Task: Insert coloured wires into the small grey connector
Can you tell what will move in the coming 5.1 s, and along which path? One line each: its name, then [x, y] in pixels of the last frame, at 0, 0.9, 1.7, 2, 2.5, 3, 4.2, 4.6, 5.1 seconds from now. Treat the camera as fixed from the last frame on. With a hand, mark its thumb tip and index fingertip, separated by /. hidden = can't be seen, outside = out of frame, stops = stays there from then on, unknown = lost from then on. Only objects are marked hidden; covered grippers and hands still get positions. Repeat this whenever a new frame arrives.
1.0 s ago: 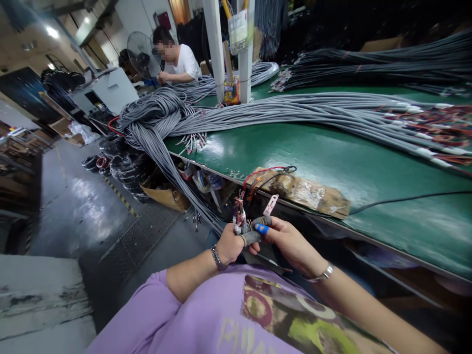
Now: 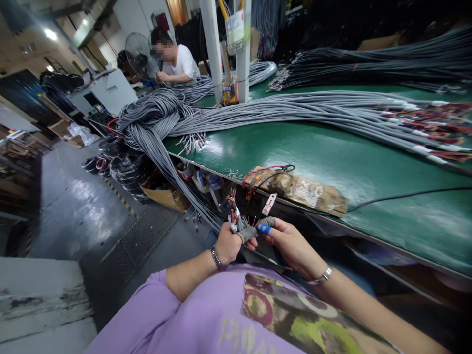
bundle of grey cables with coloured wire ends: [235, 218] [233, 213] [244, 209] [242, 210] [239, 213] [241, 213] [242, 211] [238, 217] [236, 217]
left hand: [258, 227]/[254, 238] [256, 222]/[254, 230] [269, 218]/[263, 228] [268, 222]/[262, 231] [264, 217]/[263, 229] [267, 219]/[264, 230] [268, 218]/[265, 229] [263, 225]/[260, 240] [261, 226]/[258, 236]
right hand: [258, 225]/[260, 229] [277, 206]/[272, 214] [277, 193]/[264, 202] [283, 194]/[266, 205] [276, 199]/[265, 207] [277, 199]/[260, 206] [273, 199]/[267, 204] [268, 221]/[264, 228] [271, 219]/[269, 227]

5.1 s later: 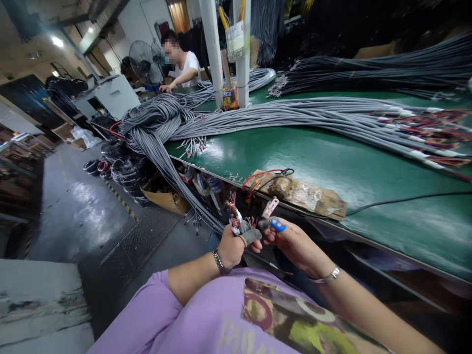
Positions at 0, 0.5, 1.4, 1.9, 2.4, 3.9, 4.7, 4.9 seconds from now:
bundle of grey cables with coloured wire ends: [236, 220] [243, 214] [236, 217] [238, 213] [237, 215] [223, 227] [238, 225] [234, 221]
left hand: [261, 229]/[257, 239] [269, 222]/[265, 232] [261, 223]/[259, 234] [261, 215]/[261, 228] [262, 218]/[261, 230] [244, 232]/[247, 233] [262, 241]/[267, 246] [259, 230]/[256, 238]
right hand: [270, 222]/[269, 231] [275, 201]/[267, 212] [280, 199]/[267, 208] [276, 199]/[263, 207] [281, 200]/[266, 205] [257, 253]/[259, 253] [257, 256]/[252, 261] [258, 241]/[256, 246]

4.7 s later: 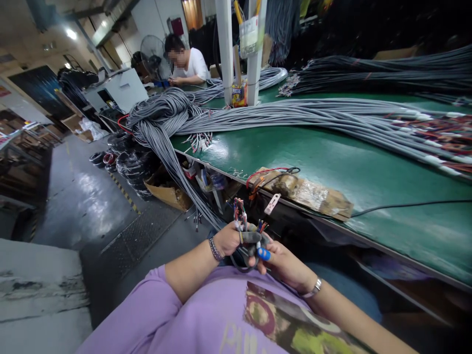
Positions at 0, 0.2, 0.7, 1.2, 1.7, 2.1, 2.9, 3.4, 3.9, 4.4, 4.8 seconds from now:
bundle of grey cables with coloured wire ends: [240, 219] [237, 215] [247, 222] [249, 224] [243, 222] [243, 223] [252, 229] [238, 219] [243, 221] [236, 216] [237, 211]
left hand: [263, 235]/[268, 242] [261, 225]/[257, 233] [268, 240]/[260, 247] [272, 241]/[260, 246] [265, 233]/[258, 243] [265, 233]/[257, 241] [272, 247]/[261, 247] [260, 225]/[256, 241] [266, 232]/[259, 244] [257, 221]/[253, 235] [259, 223]/[252, 230]
right hand: [258, 251]/[251, 255] [259, 236]/[257, 242] [261, 231]/[263, 236] [261, 230]/[264, 236] [258, 227]/[259, 232] [258, 226]/[260, 230] [255, 230]/[259, 234] [265, 224]/[265, 231] [260, 228]/[262, 232] [264, 228]/[266, 235] [279, 206]/[268, 214]

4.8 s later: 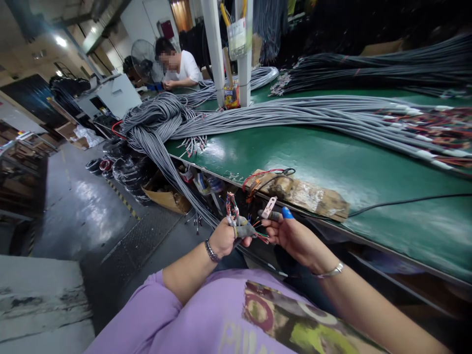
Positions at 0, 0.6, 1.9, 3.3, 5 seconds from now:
bundle of grey cables with coloured wire ends: [234, 216] [247, 208] [246, 211] [243, 213] [239, 217]
left hand: [256, 229]/[250, 235] [266, 226]/[260, 230] [268, 224]/[261, 234] [268, 223]/[263, 237] [263, 220]/[261, 234]

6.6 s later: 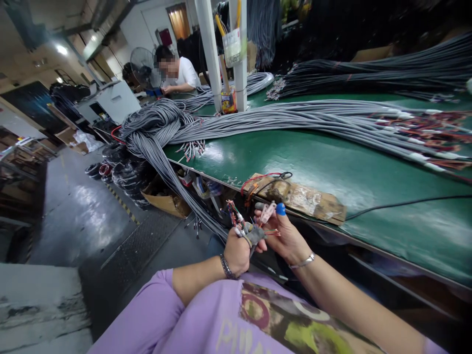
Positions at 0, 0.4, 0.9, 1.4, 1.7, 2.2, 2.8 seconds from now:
bundle of grey cables with coloured wire ends: [237, 223] [237, 230] [248, 231] [244, 232] [234, 229] [230, 227] [237, 219]
left hand: [264, 226]/[262, 241] [262, 236]/[260, 252] [272, 249]/[262, 259] [269, 246]/[263, 257] [256, 236]/[257, 249] [254, 233]/[252, 245] [264, 232]/[261, 242]
right hand: [278, 203]/[261, 211] [270, 230]/[265, 234] [264, 237]/[265, 242] [259, 237]/[262, 244] [258, 234]/[262, 242] [256, 231]/[253, 232] [272, 208]/[265, 219]

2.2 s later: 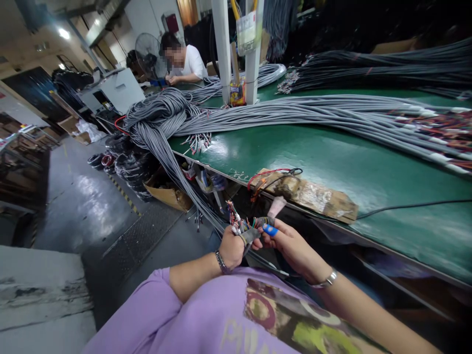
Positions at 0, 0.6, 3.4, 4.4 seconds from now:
bundle of grey cables with coloured wire ends: [235, 221] [244, 213] [250, 212] [246, 215]
left hand: [261, 227]/[257, 239] [272, 227]/[267, 237] [276, 224]/[270, 235] [274, 221]/[270, 238]
right hand: [263, 226]/[258, 227] [280, 204]/[272, 214] [286, 200]/[271, 206] unknown

